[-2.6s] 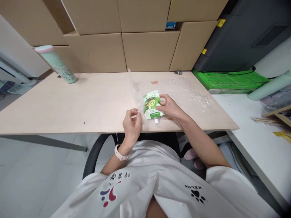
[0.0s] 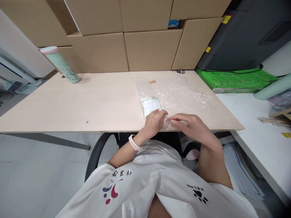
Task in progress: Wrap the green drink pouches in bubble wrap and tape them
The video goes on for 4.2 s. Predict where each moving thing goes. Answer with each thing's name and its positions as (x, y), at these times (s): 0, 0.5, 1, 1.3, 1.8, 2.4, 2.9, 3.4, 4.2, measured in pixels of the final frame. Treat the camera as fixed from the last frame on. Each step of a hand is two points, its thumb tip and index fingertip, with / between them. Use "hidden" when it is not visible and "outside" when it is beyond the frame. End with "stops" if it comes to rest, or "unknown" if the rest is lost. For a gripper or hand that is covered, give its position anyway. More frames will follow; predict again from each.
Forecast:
green and white drink pouches: (151, 107) (151, 108) (149, 111) (166, 115) (164, 112) (175, 110) (182, 108) (181, 112) (163, 119)
clear bubble wrap sheet: (173, 100) (172, 99) (176, 104) (179, 105) (177, 104) (180, 102) (181, 103) (180, 103) (166, 83)
left hand: (163, 115)/(168, 116) (145, 118)/(141, 109) (142, 124)/(142, 111) (170, 133)/(170, 116) (166, 132)/(173, 119) (177, 130)/(178, 106) (186, 128)/(193, 117) (175, 118)/(173, 105) (166, 118)/(163, 111)
right hand: (170, 120)/(166, 122) (163, 113)/(157, 109) (148, 138)/(148, 117) (163, 139)/(160, 134) (172, 126)/(165, 117) (169, 135)/(172, 116) (211, 124)/(209, 122) (189, 124)/(184, 116) (177, 126)/(190, 106)

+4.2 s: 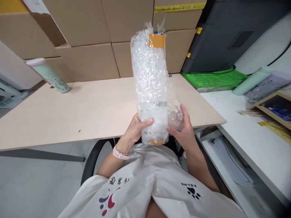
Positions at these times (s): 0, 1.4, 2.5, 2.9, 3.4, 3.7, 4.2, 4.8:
green and white drink pouches: (154, 121) (150, 123) (141, 114) (142, 112) (126, 109) (121, 114) (130, 113) (140, 113)
clear bubble wrap sheet: (152, 88) (150, 116) (142, 115) (143, 112) (134, 110) (130, 101) (143, 102) (157, 104)
left hand: (155, 120)/(153, 113) (147, 120)/(146, 112) (150, 124)/(146, 107) (152, 123)/(152, 105) (124, 116)/(112, 103) (119, 120)/(110, 107) unknown
right hand: (166, 127)/(176, 107) (153, 125)/(166, 109) (145, 117)/(141, 106) (153, 110)/(155, 102) (136, 99)/(127, 100) (151, 97)/(143, 96) unknown

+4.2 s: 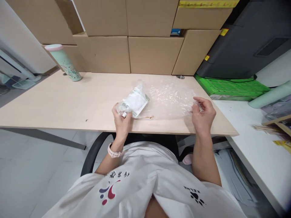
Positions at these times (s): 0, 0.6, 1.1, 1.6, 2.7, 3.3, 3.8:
green and white drink pouches: (138, 110) (149, 111) (148, 111) (148, 107) (130, 112) (147, 101) (150, 108)
clear bubble wrap sheet: (153, 101) (167, 104) (167, 104) (167, 104) (166, 102) (175, 102) (176, 104)

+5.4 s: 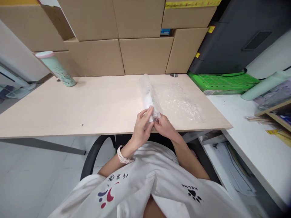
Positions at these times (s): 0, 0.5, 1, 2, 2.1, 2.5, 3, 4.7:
green and white drink pouches: (151, 107) (157, 109) (155, 108) (169, 113) (170, 113) (170, 112) (170, 113) (158, 117)
clear bubble wrap sheet: (169, 103) (170, 103) (170, 102) (170, 104) (170, 105) (171, 104) (168, 104) (158, 115)
left hand: (154, 122)/(154, 108) (160, 125)/(168, 115) (153, 118)/(144, 105) (182, 124)/(181, 112) (181, 124)/(181, 113) (177, 128)/(181, 116) (173, 117)/(170, 113) (139, 125)/(147, 106)
right hand: (153, 121)/(147, 117) (169, 127)/(166, 131) (161, 121)/(158, 116) (165, 136)/(161, 127) (166, 139)/(163, 128) (181, 127)/(176, 115) (165, 131)/(170, 114) (162, 139)/(154, 133)

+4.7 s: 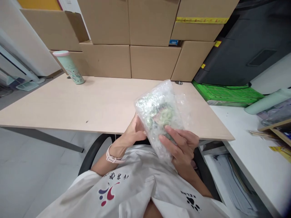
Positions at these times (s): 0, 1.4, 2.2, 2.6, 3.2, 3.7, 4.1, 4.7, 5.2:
green and white drink pouches: (163, 120) (151, 114) (135, 116) (145, 114) (145, 113) (147, 108) (151, 108) (151, 110) (152, 100)
clear bubble wrap sheet: hidden (156, 114) (141, 106) (160, 102) (174, 102) (177, 100) (163, 105) stops
left hand: (146, 125)/(152, 108) (154, 130)/(145, 107) (126, 118)/(124, 108) (151, 130)/(149, 114) (136, 121)/(132, 108) (136, 119)/(137, 114) (138, 123)/(139, 117) (146, 135)/(147, 126) (142, 131)/(145, 128)
right hand: (164, 142)/(157, 135) (166, 123)/(166, 111) (151, 123)/(145, 120) (179, 117)/(169, 115) (204, 112)/(195, 107) (209, 108)/(201, 103) (165, 113)/(162, 106) (149, 121)/(153, 118) (156, 108)/(154, 106)

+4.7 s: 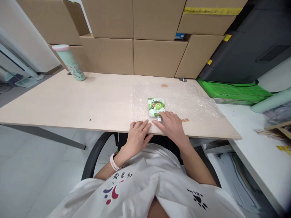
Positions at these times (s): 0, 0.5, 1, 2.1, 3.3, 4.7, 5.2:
green and white drink pouches: (156, 108) (157, 98) (143, 110) (158, 108) (160, 110) (164, 114) (162, 114)
clear bubble wrap sheet: (174, 103) (174, 103) (172, 104) (184, 105) (190, 105) (186, 107) (182, 107)
left hand: (152, 134)/(153, 125) (147, 130)/(150, 127) (142, 127)/(145, 128) (159, 120)/(163, 107) (157, 117)/(154, 105) (170, 128)/(171, 121) (164, 125)/(159, 112)
right hand: (155, 119)/(159, 116) (162, 106)/(160, 104) (145, 119)/(145, 121) (161, 124)/(159, 124) (169, 114)/(163, 112) (173, 128)/(169, 120) (164, 135)/(166, 119)

